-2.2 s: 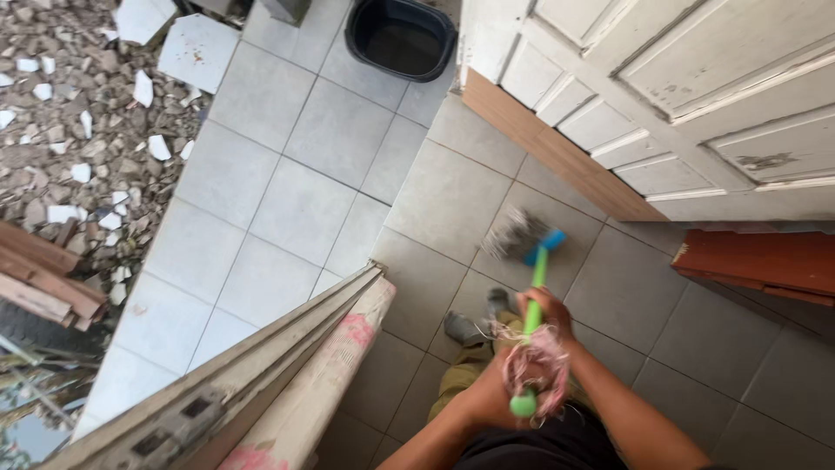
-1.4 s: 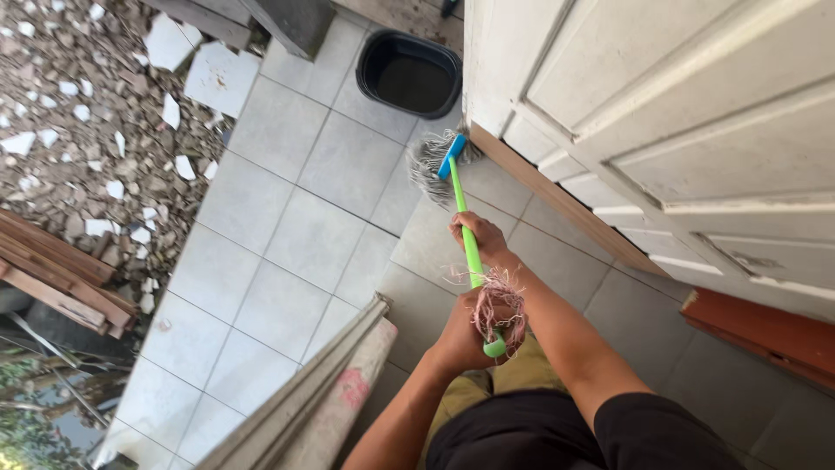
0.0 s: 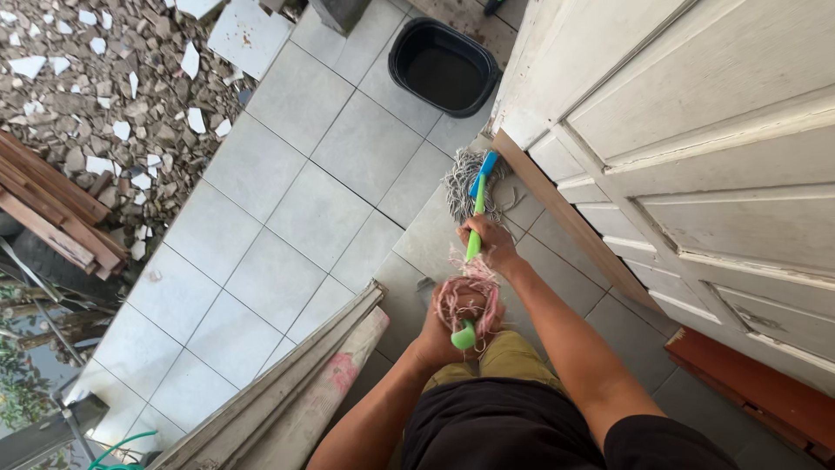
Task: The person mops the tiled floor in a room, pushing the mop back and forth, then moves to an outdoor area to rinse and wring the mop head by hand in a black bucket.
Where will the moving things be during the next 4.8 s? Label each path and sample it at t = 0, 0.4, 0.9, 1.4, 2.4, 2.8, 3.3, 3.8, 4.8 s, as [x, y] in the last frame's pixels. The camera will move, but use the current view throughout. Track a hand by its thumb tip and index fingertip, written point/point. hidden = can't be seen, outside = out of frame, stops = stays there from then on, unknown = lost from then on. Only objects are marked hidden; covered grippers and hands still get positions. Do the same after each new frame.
string mop with green handle and blue head: [476, 228] [528, 299] [414, 278] [422, 289] [382, 319] [430, 270] [354, 170] [368, 17] outside
left hand: [492, 331]/[499, 315] [515, 348]/[513, 342] [412, 380]/[409, 389] [444, 390]/[438, 400] [417, 437]/[409, 443] [460, 362]/[453, 368] [305, 183]/[289, 171] [243, 44]/[245, 9] [313, 62]/[316, 64]
right hand: [462, 234]/[471, 237] [508, 307]/[515, 299] [416, 297]/[426, 295] [433, 295]/[443, 291] [408, 334]/[418, 326] [436, 270]/[447, 261] [366, 195]/[363, 173] [344, 40]/[338, 26] outside

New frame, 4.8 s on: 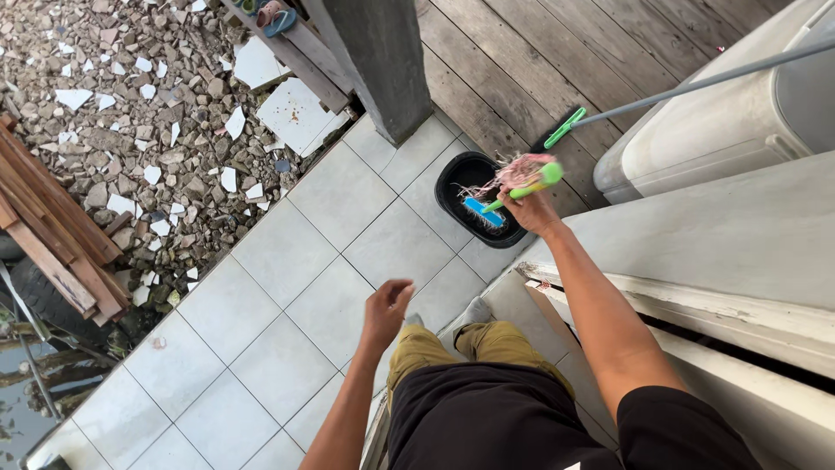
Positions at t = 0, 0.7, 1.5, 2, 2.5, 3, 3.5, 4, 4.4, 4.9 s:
string mop with green handle and blue head: [511, 196] [497, 189] [429, 133] [448, 142] [461, 130] [438, 125] [429, 119] [455, 125] [493, 111] [462, 105]
left hand: [411, 286]/[411, 281] [525, 189]/[511, 190] [424, 113]/[417, 118] [448, 130]/[430, 140] [458, 94]/[448, 111] [427, 99]/[417, 110] [413, 90]/[407, 104] [481, 106]/[465, 116] [523, 51]/[493, 70] [469, 43]/[450, 61]
right hand: [499, 197]/[501, 191] [501, 189]/[498, 182] [435, 163]/[441, 145] [429, 161]/[438, 145] [453, 150]/[462, 139] [427, 139]/[433, 132] [410, 132]/[418, 123] [449, 147]/[458, 141] [482, 138]/[500, 131] [454, 123]/[465, 124]

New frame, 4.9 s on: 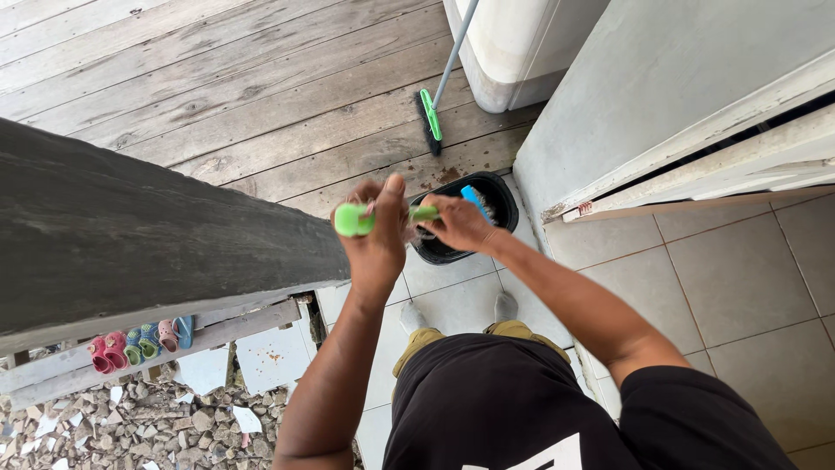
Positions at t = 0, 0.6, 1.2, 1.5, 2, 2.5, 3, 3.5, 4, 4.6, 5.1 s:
string mop with green handle and blue head: [423, 213] [441, 211] [467, 225] [466, 221] [441, 207] [466, 209] [455, 137] [461, 124] [471, 165] [498, 204] [470, 148]
left hand: [395, 181]/[398, 211] [464, 177]/[450, 214] [488, 208]/[477, 228] [476, 219]/[462, 238] [466, 171]/[451, 200] [493, 187]/[475, 207] [499, 51]/[480, 100] unknown
right hand: [417, 225]/[423, 213] [433, 231]/[434, 215] [465, 234]/[466, 218] [458, 238]/[459, 221] [447, 216]/[452, 206] [460, 228]/[463, 221] [451, 180]/[450, 153] [430, 140]/[447, 120] [459, 193]/[466, 179] [476, 217]/[477, 215] [445, 167]/[460, 158]

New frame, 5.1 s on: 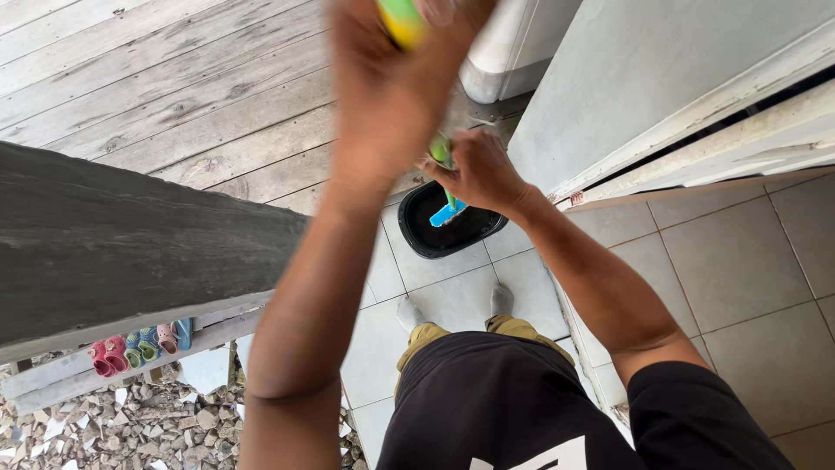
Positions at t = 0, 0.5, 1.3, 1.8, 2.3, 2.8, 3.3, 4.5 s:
string mop with green handle and blue head: [440, 149] [436, 152] [473, 191] [464, 160] [466, 204] [473, 202] [468, 209] [454, 153]
left hand: [480, 18]/[456, 69] [478, 29]/[447, 80] [497, 167]/[474, 186] [491, 137]/[467, 164] [499, 185]/[474, 203] [500, 184]/[474, 205] [494, 187]/[469, 207] [497, 90]/[466, 135]
right hand: [422, 167]/[437, 156] [421, 171]/[434, 162] [460, 221]/[466, 208] [451, 201]/[454, 180] [448, 211]/[447, 206] [459, 219]/[464, 216] [452, 217]/[459, 214] [446, 210]/[450, 197]

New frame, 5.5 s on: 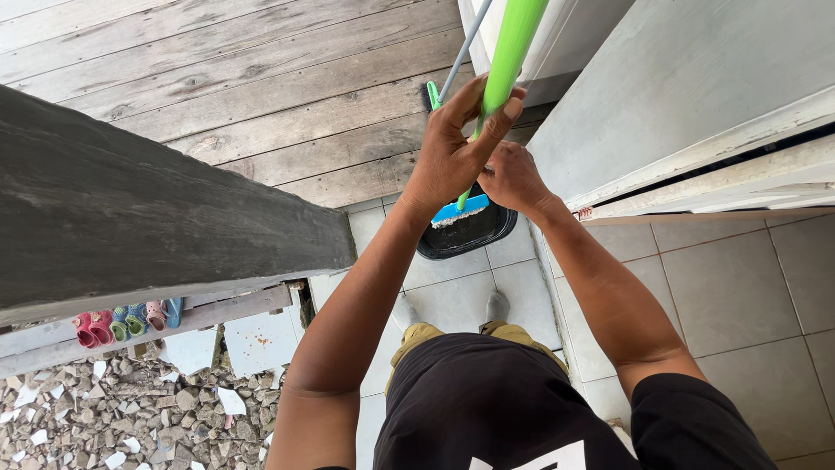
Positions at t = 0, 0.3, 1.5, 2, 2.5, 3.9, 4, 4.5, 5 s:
string mop with green handle and blue head: [493, 102] [492, 109] [541, 46] [565, 45] [559, 44] [560, 39] [559, 34] [563, 30] [549, 47]
left hand: [517, 113]/[516, 91] [505, 135]/[499, 100] [503, 170]/[494, 159] [513, 169]/[505, 158] [510, 164]/[502, 155] [553, 83]/[539, 81] [553, 78]/[539, 81] [555, 69]/[544, 68] [549, 75]/[535, 83]
right hand: [471, 165]/[471, 148] [471, 164]/[470, 151] [518, 35]/[529, 37] outside [534, 48]/[539, 29] [493, 199]/[504, 184] [494, 199]/[505, 184] [494, 196]/[502, 188] [500, 197]/[500, 199]

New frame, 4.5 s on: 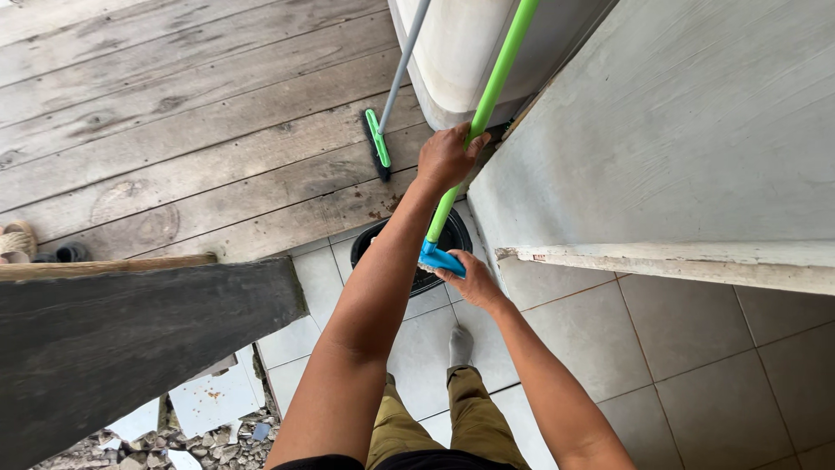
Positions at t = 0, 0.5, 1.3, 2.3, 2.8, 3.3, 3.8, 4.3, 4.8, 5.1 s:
string mop with green handle and blue head: [494, 89] [482, 104] [482, 141] [471, 149] [461, 146] [465, 146] [458, 157] [463, 163] stops
left hand: [488, 137]/[477, 131] [484, 136]/[470, 140] [397, 263]/[391, 231] [461, 275]/[390, 229] [448, 261]/[383, 226] [438, 269]/[392, 238] [432, 286]/[393, 234] [441, 279]/[409, 236] [439, 266]/[429, 246] [437, 266]/[429, 249]
right hand: [435, 271]/[445, 256] [440, 275]/[443, 268] [455, 264]/[455, 259] [439, 255]/[436, 254] [439, 269]/[431, 241] [416, 284]/[410, 235] [401, 274]/[397, 249] [413, 253]/[411, 244] stops

